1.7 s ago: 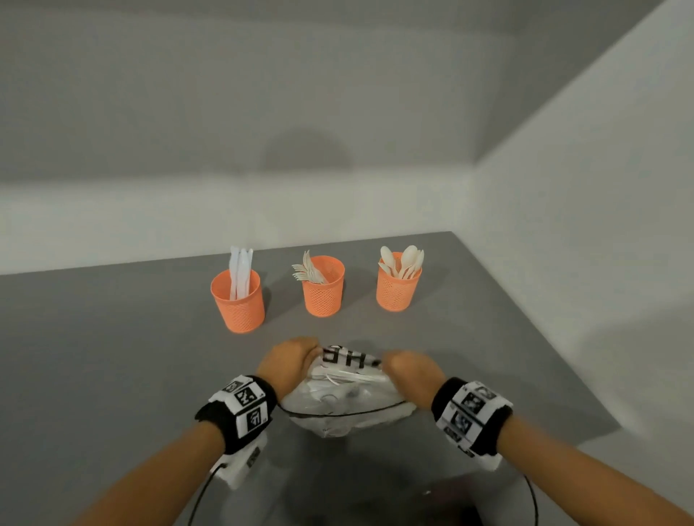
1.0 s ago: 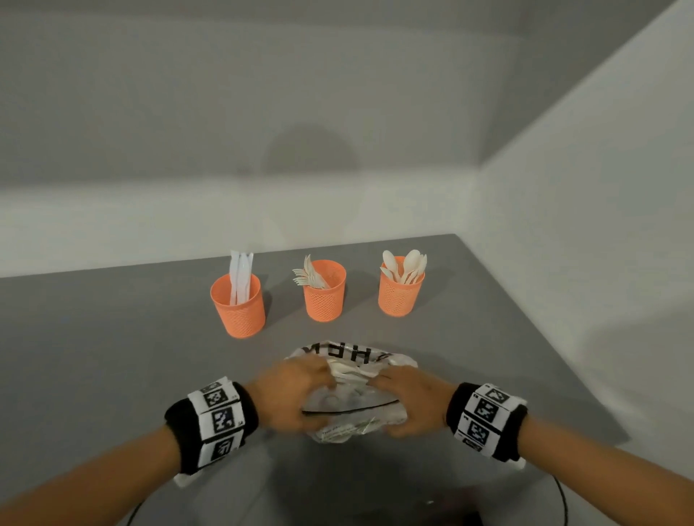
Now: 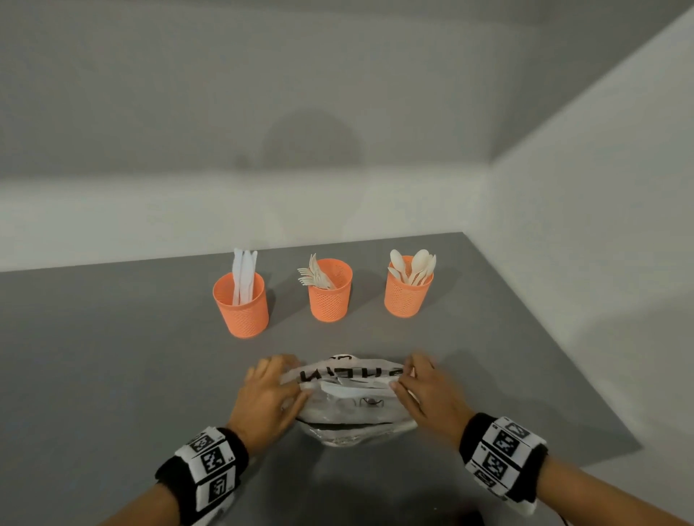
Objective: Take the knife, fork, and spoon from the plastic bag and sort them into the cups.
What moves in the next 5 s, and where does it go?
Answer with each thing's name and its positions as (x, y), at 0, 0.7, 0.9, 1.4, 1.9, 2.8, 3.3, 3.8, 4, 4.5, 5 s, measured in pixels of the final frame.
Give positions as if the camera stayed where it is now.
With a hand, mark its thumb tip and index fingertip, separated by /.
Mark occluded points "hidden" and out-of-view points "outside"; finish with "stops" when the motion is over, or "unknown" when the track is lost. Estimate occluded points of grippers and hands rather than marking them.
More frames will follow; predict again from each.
clear plastic bag with black lettering: (352, 401) (365, 380) (367, 382) (364, 381) (369, 369) (376, 377) (395, 373) stops
bunch of white plastic cutlery: hidden (355, 364) (352, 365) (350, 362) (357, 349) (368, 351) (398, 281) (316, 269) (310, 275) (284, 277) (300, 291)
left hand: (312, 388)/(304, 400) (310, 370)/(333, 330) (307, 372)/(333, 337) (305, 369)/(332, 334) (320, 357)/(338, 319) (334, 365)/(340, 333) (318, 313)/(329, 312) (293, 300)/(323, 301) (306, 315)/(325, 318) (315, 272)/(307, 268) (320, 260)/(321, 270)
right hand: (391, 375)/(406, 397) (391, 379)/(380, 366) (368, 372)/(363, 359) (362, 382)/(367, 375) (372, 364)/(358, 343) (381, 366)/(368, 351) (377, 283)/(382, 282) (299, 272)/(302, 268) (290, 282)/(294, 277) (271, 286)/(270, 273) (279, 309)/(274, 322)

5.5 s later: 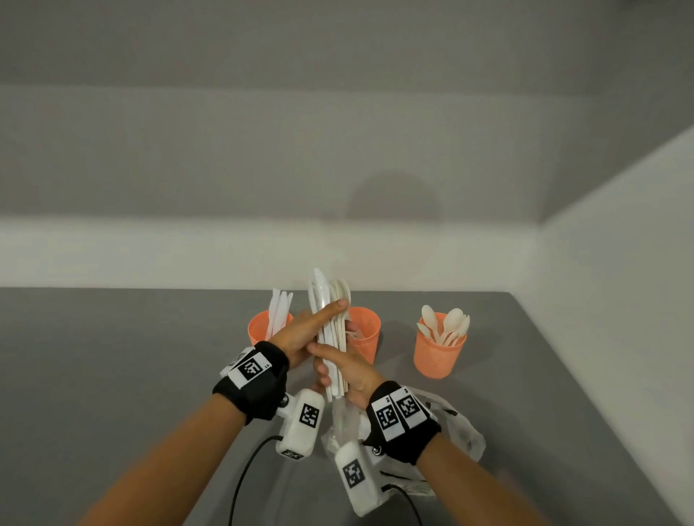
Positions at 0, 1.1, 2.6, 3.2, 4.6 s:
bunch of white plastic cutlery: (331, 334) (356, 332) (354, 345) (357, 339) (362, 330)
bunch of white plastic knives: hidden (329, 308) (324, 316) (320, 328) (284, 312)
left hand: (345, 299)/(355, 315) (353, 308)/(344, 313) (356, 311)/(350, 326) (335, 311)/(341, 326) (275, 285)/(273, 288)
right hand: (307, 345)/(309, 344) (336, 334)/(334, 340) (339, 335)/(337, 333) (347, 327)/(337, 330) (357, 317)/(350, 325)

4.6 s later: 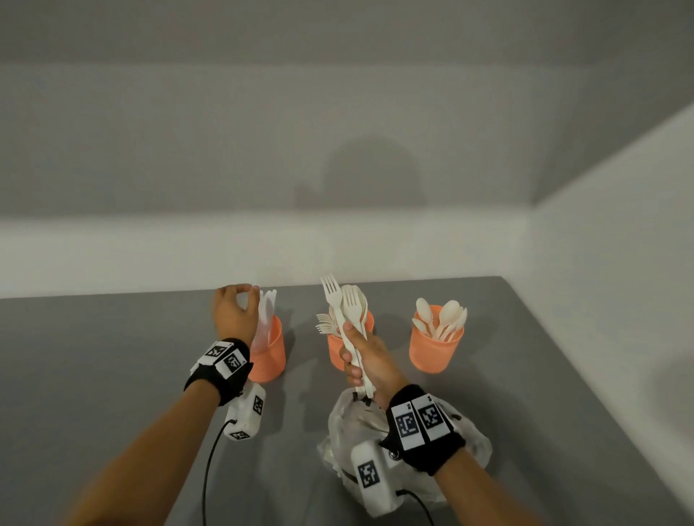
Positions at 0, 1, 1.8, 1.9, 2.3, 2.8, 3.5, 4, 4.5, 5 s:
bunch of white plastic cutlery: (351, 334) (363, 334) (363, 335) (363, 335) (374, 327) (365, 329) (391, 349) (417, 337) (480, 287) (442, 320)
bunch of white plastic knives: (265, 317) (250, 319) stops
bunch of white plastic forks: hidden (315, 324) (317, 337) (330, 337) (307, 328) (336, 323) (347, 324) (373, 307) (313, 281) (359, 298)
left hand: (253, 287)/(251, 290) (331, 305)/(329, 304) (347, 319)/(348, 329) (353, 327)/(356, 342) (318, 305)/(323, 314) (360, 310)/(364, 318) (385, 309)/(376, 332) (406, 301)/(400, 313) (328, 253)/(331, 282) (368, 293)/(361, 277)
right hand: (345, 321)/(337, 328) (350, 333)/(351, 330) (357, 331)/(353, 327) (355, 331)/(357, 326) (366, 330)/(365, 317) (370, 340)/(379, 305) (387, 330)/(361, 347) (405, 311)/(394, 318) (458, 264)/(468, 285) (435, 298)/(439, 289)

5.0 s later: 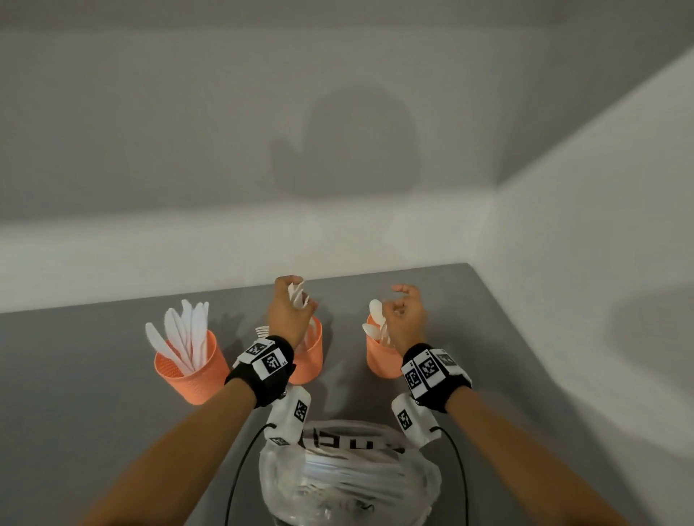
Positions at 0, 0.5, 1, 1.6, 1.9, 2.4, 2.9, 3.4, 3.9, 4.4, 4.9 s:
clear plastic bag with black lettering: (350, 476) (350, 476) (350, 476) (335, 481) (334, 484) (329, 494) (322, 485) (324, 485) (317, 508) outside outside
bunch of white plastic forks: (298, 308) hidden hidden (269, 349) (269, 349) (269, 349) (269, 349) (269, 349) (269, 349) (269, 349) hidden
bunch of white plastic cutlery: hidden hidden hidden (322, 450) (324, 447) (315, 454) (317, 438) (322, 439) (321, 400) (289, 333) (244, 361)
left hand: (311, 300)/(302, 282) (329, 303)/(321, 297) (326, 295)/(322, 283) (296, 444)/(305, 425) (291, 447)/(303, 418) (278, 445)/(291, 417) (270, 429)/(289, 405) (267, 424)/(285, 403) (273, 428)/(287, 421) (247, 365)/(294, 379) (287, 372)/(282, 356)
right hand: (385, 301)/(389, 290) (368, 320)/(371, 308) (324, 346)/(329, 348) (341, 459)/(343, 436) (335, 467)/(337, 430) (331, 477)/(328, 440) (324, 464)/(323, 430) (337, 463)/(325, 412) (317, 430)/(312, 431) (246, 336)/(253, 337) (243, 382)/(256, 349)

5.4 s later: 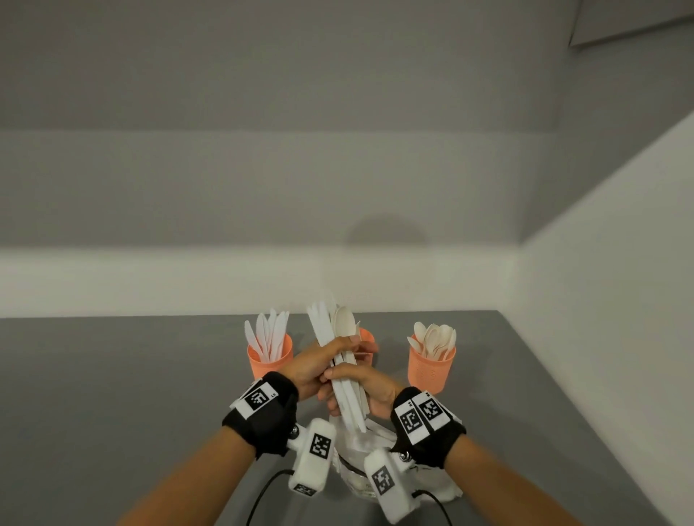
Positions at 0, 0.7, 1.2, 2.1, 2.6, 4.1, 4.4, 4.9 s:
bunch of white plastic cutlery: (342, 363) (350, 365) (356, 366) (353, 369) (348, 368) (342, 361) (358, 356) (359, 342)
bunch of white plastic knives: hidden hidden (321, 356) (305, 362) (296, 346) (295, 342) (246, 321) (257, 307)
left hand: (363, 335)/(375, 347) (340, 332)/(337, 339) (310, 328)/(321, 335) (312, 333)/(319, 347) (320, 322)/(315, 329) (301, 318)/(316, 332) (252, 297)/(260, 318) (266, 286)/(269, 309)
right hand: (320, 371)/(318, 383) (328, 351)/(325, 352) (332, 356)/(323, 363) (337, 353)/(330, 366) (337, 348)/(317, 367) (325, 343)/(320, 346) (344, 336)/(338, 350) (348, 320)/(340, 333)

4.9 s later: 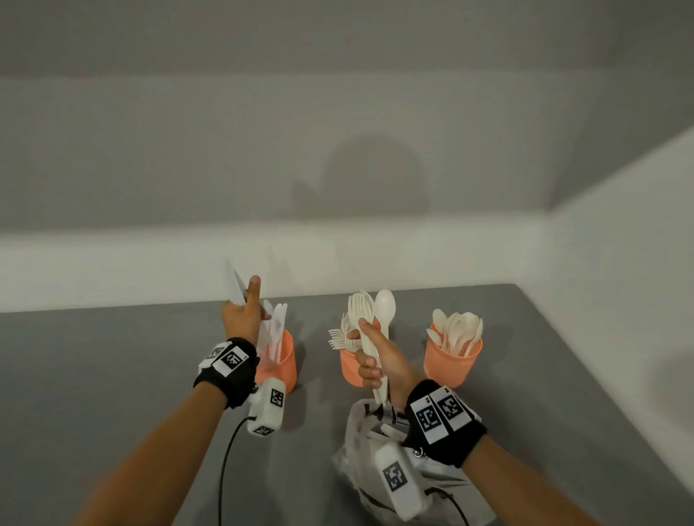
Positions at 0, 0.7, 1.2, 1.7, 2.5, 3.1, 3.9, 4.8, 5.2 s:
bunch of white plastic cutlery: (374, 344) (360, 344) (367, 348) (378, 353) (387, 389) (381, 390) (388, 372) (430, 362) (502, 312)
bunch of white plastic knives: (248, 304) (276, 321) (258, 335) stops
bunch of white plastic forks: hidden hidden hidden (353, 333) (340, 365) (335, 356) (332, 343) (376, 346) (326, 306)
left hand: (257, 278)/(263, 306) (281, 297)/(280, 302) (350, 319)/(348, 341) (351, 314)/(354, 337) (360, 329)/(355, 358) (354, 325)/(354, 345) (363, 332)/(361, 334) (417, 318)/(413, 329) (333, 266)/(340, 304)
right hand: (360, 319)/(351, 333) (348, 317)/(333, 334) (357, 323)/(348, 336) (376, 334)/(361, 343) (374, 363)/(362, 389) (366, 358)/(355, 392) (387, 341)/(350, 367) (415, 338)/(398, 321) (519, 263)/(499, 289)

